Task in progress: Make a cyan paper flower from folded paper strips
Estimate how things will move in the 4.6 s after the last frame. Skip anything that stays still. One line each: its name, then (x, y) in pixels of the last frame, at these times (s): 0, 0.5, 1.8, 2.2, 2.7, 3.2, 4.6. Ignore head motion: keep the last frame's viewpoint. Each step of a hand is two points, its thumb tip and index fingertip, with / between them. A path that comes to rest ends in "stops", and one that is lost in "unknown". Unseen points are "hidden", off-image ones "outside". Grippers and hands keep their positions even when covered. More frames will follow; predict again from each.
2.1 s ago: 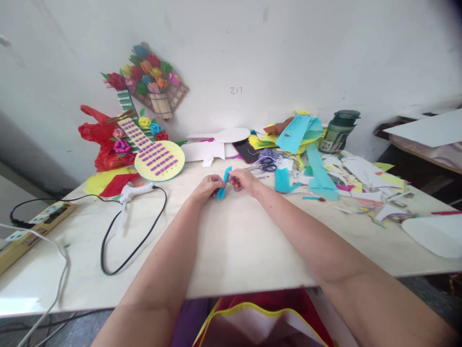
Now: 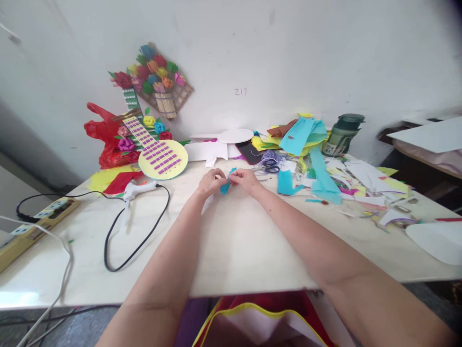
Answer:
cyan folded paper flower: (227, 183) (224, 186) (228, 187) (229, 190) (228, 193) (227, 193) (229, 187)
left hand: (226, 181)/(225, 180) (228, 190)/(232, 171) (233, 186)/(231, 182) (234, 187)/(232, 186) (235, 187)/(233, 185) (236, 188)/(234, 186) (233, 178)/(234, 180)
right hand: (229, 177)/(230, 179) (227, 179)/(228, 182) (226, 174)/(227, 178) (228, 172)/(232, 177) (228, 172)/(234, 177) (229, 171)/(234, 175) (260, 164)/(256, 162)

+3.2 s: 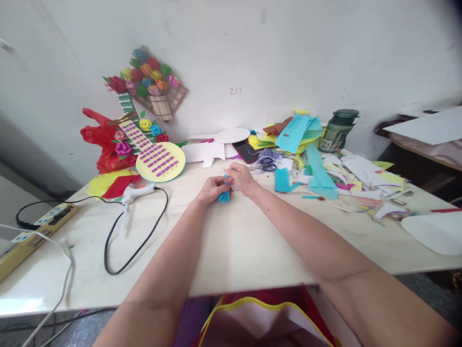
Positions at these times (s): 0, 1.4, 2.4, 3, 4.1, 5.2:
thin purple string: hidden (239, 177) (228, 175) (227, 179) stops
left hand: (233, 187)/(231, 185) (230, 178)/(231, 180) (229, 175)/(230, 180) (229, 173)/(231, 176) (227, 172)/(228, 175) (225, 184)/(223, 185)
right hand: (225, 171)/(231, 175) (256, 163)/(252, 161) (227, 181)/(231, 184) (227, 181)/(229, 182) (226, 186)/(225, 187) (227, 182)/(228, 186)

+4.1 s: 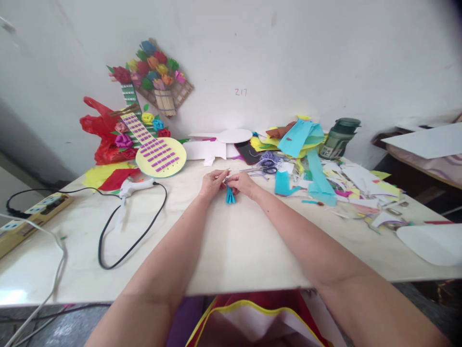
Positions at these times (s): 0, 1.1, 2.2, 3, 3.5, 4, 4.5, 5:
left hand: (229, 172)/(230, 174) (226, 183)/(224, 184) (226, 183)/(226, 179) (227, 183)/(224, 186) stops

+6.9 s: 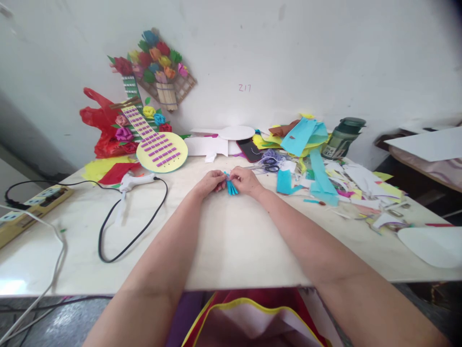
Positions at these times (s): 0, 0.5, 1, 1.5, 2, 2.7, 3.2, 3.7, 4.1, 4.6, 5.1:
left hand: (228, 177)/(225, 181) (229, 177)/(226, 181) (229, 177)/(226, 180) (229, 177)/(225, 181) (228, 178)/(225, 180) (228, 178)/(225, 180) (228, 175)/(223, 178) (226, 176)/(224, 180) (220, 176)/(219, 179) (223, 176)/(220, 181) (223, 159)/(223, 168)
right hand: (235, 180)/(230, 181) (229, 178)/(236, 182) (236, 178)/(238, 179) (228, 175)/(236, 173) (233, 181)/(236, 181) (234, 181)/(234, 179) (241, 180)/(235, 181) (235, 181)/(233, 182) (240, 183)/(241, 185) (240, 170)/(244, 174) (236, 167)/(242, 173)

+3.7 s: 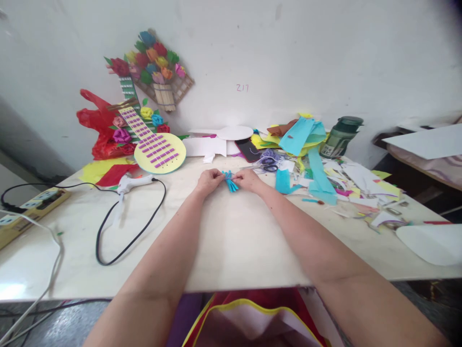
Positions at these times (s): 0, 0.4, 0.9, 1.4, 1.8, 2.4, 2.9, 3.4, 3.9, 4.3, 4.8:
left hand: (224, 176)/(222, 180) (218, 177)/(218, 179) (222, 177)/(218, 181) (221, 159)/(221, 169) (221, 162)/(216, 172) (222, 164)/(215, 174) (221, 165)/(216, 175) (224, 171)/(219, 176) (221, 169)/(216, 174) (221, 167)/(219, 172) (207, 161)/(202, 163)
right hand: (234, 181)/(232, 183) (239, 183)/(239, 185) (238, 170)/(242, 174) (234, 167)/(240, 174) (230, 169)/(237, 175) (230, 170)/(236, 177) (230, 172)/(237, 178) (233, 170)/(235, 178) (230, 173)/(233, 180) (227, 183)/(226, 180) (228, 176)/(231, 181)

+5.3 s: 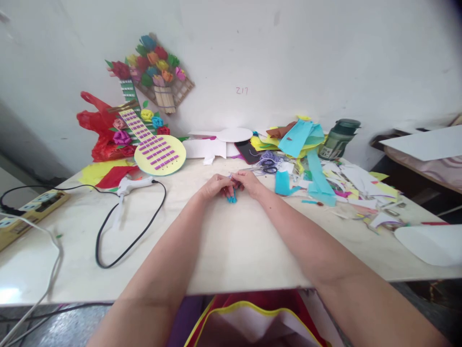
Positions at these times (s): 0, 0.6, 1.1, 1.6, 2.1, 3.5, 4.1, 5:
left hand: (233, 183)/(232, 193) (228, 179)/(231, 176) (230, 176)/(225, 181) (230, 178)/(230, 180) (230, 181)/(226, 175) (232, 183)/(233, 181) (231, 182)/(228, 182) (227, 179)/(226, 181)

